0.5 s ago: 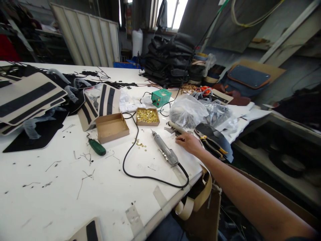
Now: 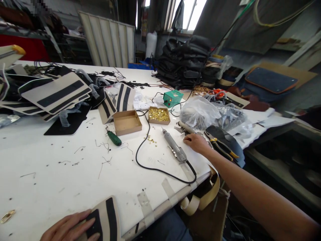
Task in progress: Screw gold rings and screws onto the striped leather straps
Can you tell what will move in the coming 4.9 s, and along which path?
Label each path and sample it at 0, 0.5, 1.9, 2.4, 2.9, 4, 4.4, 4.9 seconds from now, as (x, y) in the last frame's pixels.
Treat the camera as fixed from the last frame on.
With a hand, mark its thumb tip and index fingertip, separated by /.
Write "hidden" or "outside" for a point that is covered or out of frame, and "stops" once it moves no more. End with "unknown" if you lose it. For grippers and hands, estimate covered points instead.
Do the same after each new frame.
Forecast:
beige panel with black leather stripes: hidden (101, 236) outside (101, 239) (101, 236) outside outside outside
right hand: (185, 141)/(184, 142) (186, 139)/(185, 139) (156, 141)/(155, 142) (180, 138)/(177, 136) (178, 138)/(177, 137) (156, 146)/(156, 148) (157, 147)/(155, 148) (155, 145)/(157, 146)

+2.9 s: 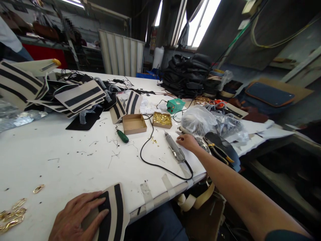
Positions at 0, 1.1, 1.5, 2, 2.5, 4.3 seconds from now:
beige panel with black leather stripes: (109, 214) (107, 224) (108, 224) (104, 235) (103, 235) hidden
left hand: (101, 210)/(103, 199) (104, 210)/(103, 199) (103, 210)/(103, 199) (102, 209)/(103, 200) (100, 210)/(100, 201) (113, 204)/(109, 190)
right hand: (178, 141)/(178, 140) (158, 145)/(158, 147) (159, 147)/(158, 148) (158, 144)/(159, 146) (152, 146)/(153, 147) (110, 193)/(108, 198)

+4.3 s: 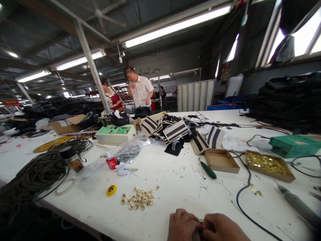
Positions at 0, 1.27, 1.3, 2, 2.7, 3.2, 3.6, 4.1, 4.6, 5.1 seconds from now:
gray corded electric screwdriver: (301, 206) (301, 206) (301, 206) (320, 232) outside (231, 209) (197, 214) (195, 216) (190, 218) (203, 220)
right hand: (210, 234)/(208, 238) (212, 233)/(208, 236) (214, 232)/(210, 235) outside/(296, 217) outside/(319, 213) (228, 192)/(231, 194) (199, 211)/(205, 206) (199, 213)/(205, 209) (195, 218)/(202, 218) (195, 213)/(202, 216)

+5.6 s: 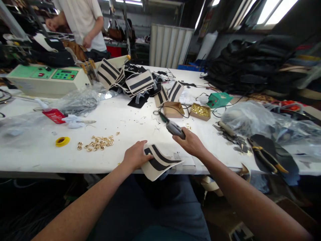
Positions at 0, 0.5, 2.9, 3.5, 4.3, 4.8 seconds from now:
beige panel with black leather stripes: (158, 162) (160, 167) hidden (158, 190) (157, 195) (159, 201)
gray corded electric screwdriver: (175, 130) (190, 147) hidden (193, 147) stops
gold ring fitting: hidden hidden hidden (164, 179) (160, 182) (159, 189)
left hand: (152, 155)/(146, 141) (141, 153)/(131, 146) unknown
right hand: (175, 136)/(178, 135) (195, 155)/(198, 147) (125, 139)/(128, 140) (166, 179)/(167, 176) (161, 181)/(162, 182) (163, 187)/(161, 191)

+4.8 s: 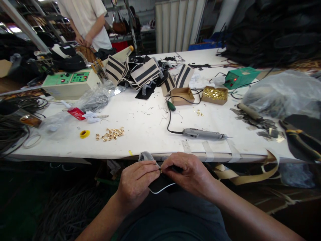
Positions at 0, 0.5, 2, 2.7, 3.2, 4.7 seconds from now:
beige panel with black leather stripes: (160, 181) (163, 176) (147, 167) (154, 159) (156, 153) (149, 168)
left hand: (151, 175)/(163, 175) (156, 174)/(162, 174) (152, 144)/(153, 139) stops
right hand: (165, 169)/(163, 172) (165, 186)/(161, 170) (156, 139)/(153, 139) (160, 135)/(160, 130) (210, 117)/(209, 115) (154, 141)/(154, 144)

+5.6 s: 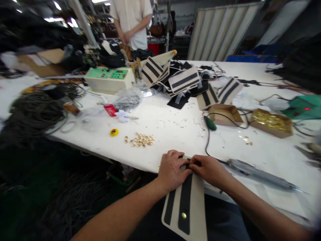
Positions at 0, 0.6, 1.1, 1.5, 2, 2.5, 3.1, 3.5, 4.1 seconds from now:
gray corded electric screwdriver: (260, 175) (260, 175) (260, 175) (248, 171) (257, 155) (228, 153) (222, 154) (216, 147) (221, 146)
left hand: (191, 170)/(189, 163) (192, 171)/(189, 163) (189, 171)/(190, 165) (189, 171)/(190, 166) (189, 170)/(189, 165) (188, 169)/(188, 164) (188, 169)/(188, 165) (188, 170)/(187, 165) (188, 170)/(187, 155)
right hand: (191, 166)/(191, 169) (189, 167)/(192, 169) (192, 167)/(191, 169) (246, 175)/(248, 167) (253, 158)/(241, 156) (197, 151)/(204, 156) (190, 155)/(198, 158) (188, 151)/(195, 155) (205, 146)/(205, 151)

